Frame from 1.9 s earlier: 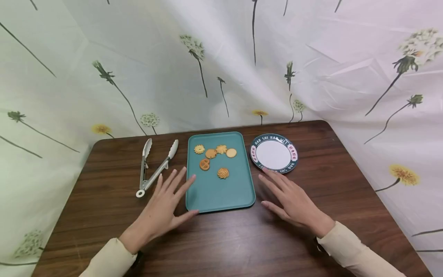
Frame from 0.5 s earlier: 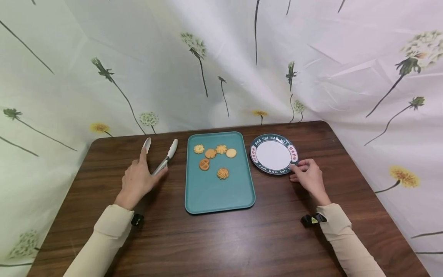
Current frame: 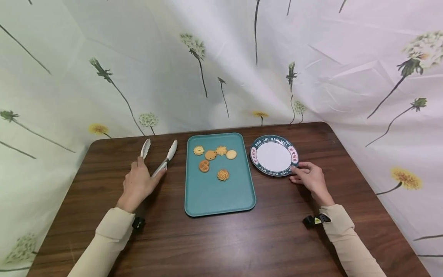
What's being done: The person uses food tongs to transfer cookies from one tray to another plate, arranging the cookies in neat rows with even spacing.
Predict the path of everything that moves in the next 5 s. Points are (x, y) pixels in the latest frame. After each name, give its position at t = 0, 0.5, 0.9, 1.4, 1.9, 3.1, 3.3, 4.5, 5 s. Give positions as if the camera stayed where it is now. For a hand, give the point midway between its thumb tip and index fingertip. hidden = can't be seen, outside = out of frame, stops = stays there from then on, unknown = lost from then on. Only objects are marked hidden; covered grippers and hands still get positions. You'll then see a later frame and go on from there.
metal tongs with white tips: (153, 167) (154, 167) (154, 168) (156, 166) (169, 167) (190, 180) (191, 180) (194, 181) (200, 178)
left hand: (144, 164) (145, 166) (145, 169) (147, 164) (158, 164) (182, 179) (184, 180) (189, 180) (196, 177)

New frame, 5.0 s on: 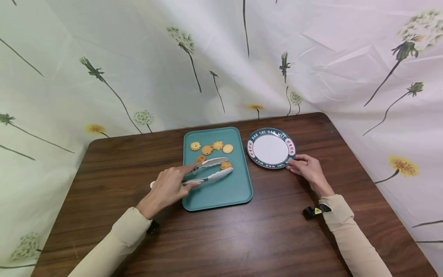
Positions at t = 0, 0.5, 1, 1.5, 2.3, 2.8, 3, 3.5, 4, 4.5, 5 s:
metal tongs with white tips: (196, 174) (206, 165) (223, 155) (237, 149) (253, 144) (257, 142) (259, 142) (260, 142) (259, 142) (256, 141) (246, 142)
swirl cookie: (226, 165) (235, 156) (250, 149) (263, 145) (274, 139) (279, 138) stops
left hand: (191, 173) (200, 164) (216, 155) (231, 149) (245, 143) (250, 141) (252, 142) (253, 142) (252, 141) (249, 140) (238, 141)

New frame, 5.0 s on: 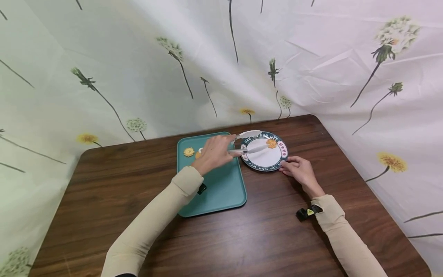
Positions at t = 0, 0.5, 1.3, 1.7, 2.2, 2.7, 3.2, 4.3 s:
metal tongs with white tips: (238, 145) (221, 149) (188, 162) (176, 168) (170, 174) stops
left hand: (231, 145) (214, 150) (182, 162) (170, 168) (163, 174) (160, 177) stops

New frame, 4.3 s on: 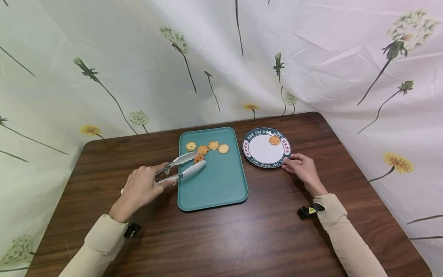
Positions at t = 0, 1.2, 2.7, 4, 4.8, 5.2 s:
metal tongs with white tips: (171, 171) (202, 158) (239, 148) (246, 146) (243, 146) (235, 147)
pretzel-shaped cookie: (199, 158) (228, 146) (257, 140) (263, 138) stops
left hand: (164, 172) (196, 157) (232, 149) (237, 147) (235, 147) (226, 147)

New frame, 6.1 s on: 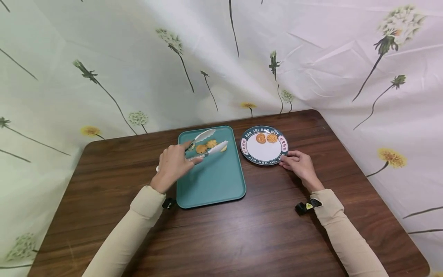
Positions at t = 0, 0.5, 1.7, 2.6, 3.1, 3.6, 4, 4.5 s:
metal tongs with white tips: (197, 151) (183, 154) (179, 159) (178, 161) (178, 163) (183, 162) (194, 158) (212, 151)
round golden dotted cookie: (201, 148) (201, 148) (201, 148) (201, 148) (201, 149) (207, 148) (217, 146) (235, 142)
left hand: (189, 150) (174, 154) (172, 159) (172, 161) (171, 162) (177, 161) (187, 158) (205, 151)

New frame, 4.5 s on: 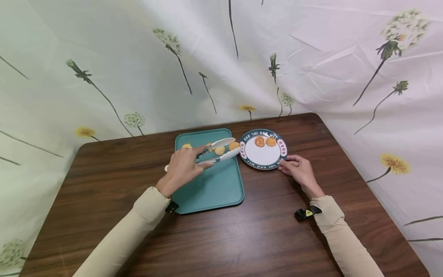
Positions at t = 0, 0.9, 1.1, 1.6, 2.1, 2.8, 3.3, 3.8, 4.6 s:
metal tongs with white tips: (210, 155) (227, 149) (227, 149) (229, 145) (229, 145) (222, 147) (211, 148) (203, 151) (199, 156)
round golden dotted cookie: (234, 145) (250, 144) stops
left hand: (203, 155) (221, 149) (221, 148) (222, 146) (222, 145) (215, 147) (204, 149) (196, 151) (192, 155)

